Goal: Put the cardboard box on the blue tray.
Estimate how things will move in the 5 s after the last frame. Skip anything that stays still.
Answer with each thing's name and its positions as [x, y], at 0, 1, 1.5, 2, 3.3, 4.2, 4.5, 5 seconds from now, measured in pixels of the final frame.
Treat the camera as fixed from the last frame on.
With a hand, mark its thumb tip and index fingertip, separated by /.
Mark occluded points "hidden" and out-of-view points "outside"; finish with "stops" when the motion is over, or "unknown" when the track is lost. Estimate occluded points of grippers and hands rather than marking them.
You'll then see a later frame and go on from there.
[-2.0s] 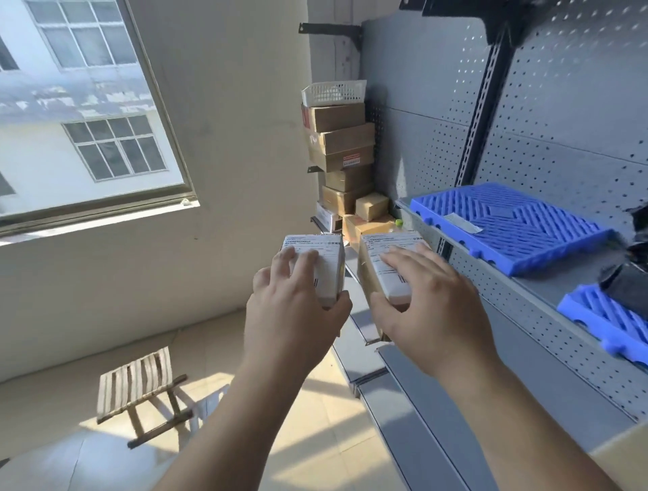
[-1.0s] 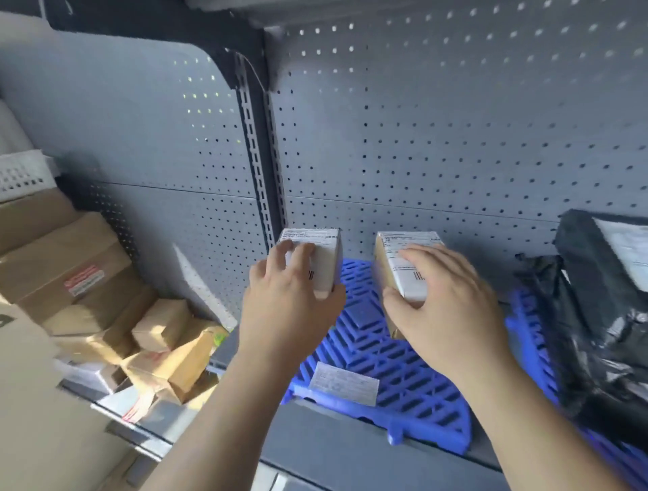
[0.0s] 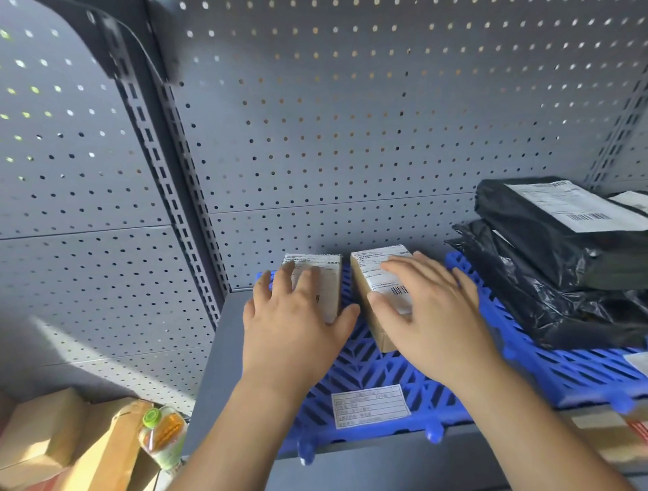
small cardboard box with white top: [383, 289] [409, 304] stops
left hand: [357, 305]/[313, 267] outside unknown
right hand: [376, 293]/[380, 267] outside unknown

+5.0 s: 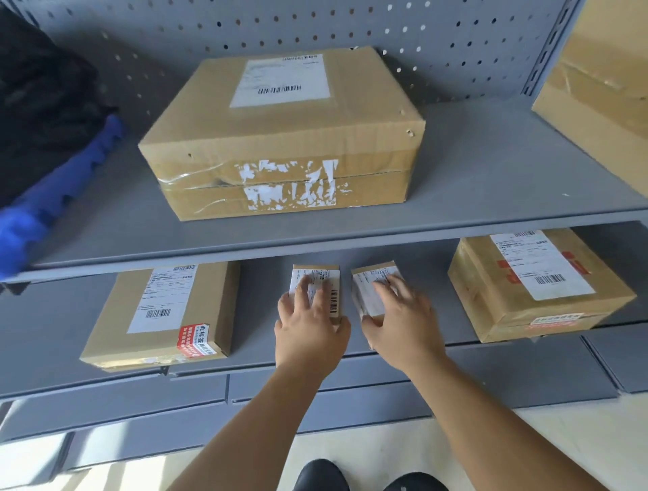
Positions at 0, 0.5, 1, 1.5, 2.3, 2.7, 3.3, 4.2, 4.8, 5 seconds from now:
small cardboard box with barcode label: [316, 291] [296, 329] outside hidden hidden outside outside outside outside outside
small cardboard box with wraparound label: [378, 289] [383, 323] [272, 452] hidden hidden outside outside outside outside outside
left hand: [342, 314]/[326, 281] [336, 375]/[309, 322] outside unknown
right hand: [368, 321]/[377, 289] [371, 374]/[381, 324] outside/[259, 456] unknown

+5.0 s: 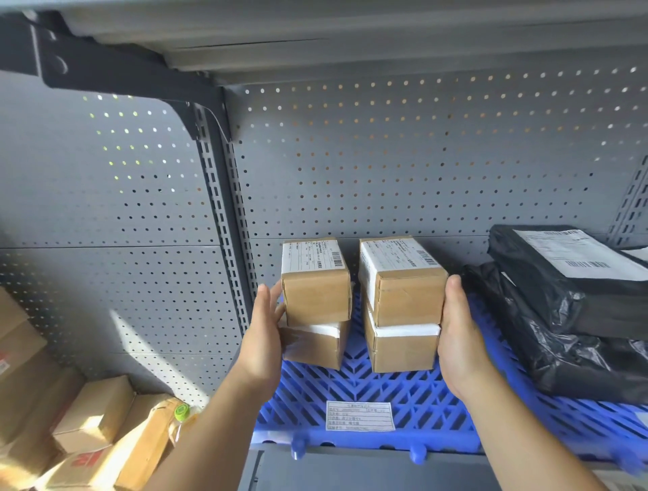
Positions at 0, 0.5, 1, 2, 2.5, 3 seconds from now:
small cardboard box with white top: [315, 341] [330, 341] stops
left hand: [264, 284]/[294, 278] [288, 294]/[314, 281] [298, 291]/[313, 284] [332, 319]/[326, 295] [334, 327]/[319, 292] [332, 319]/[320, 291]
right hand: [451, 276]/[417, 272] [437, 285]/[425, 269] [416, 285]/[417, 267] [399, 300]/[418, 269] [398, 303]/[415, 269] [404, 295]/[416, 268]

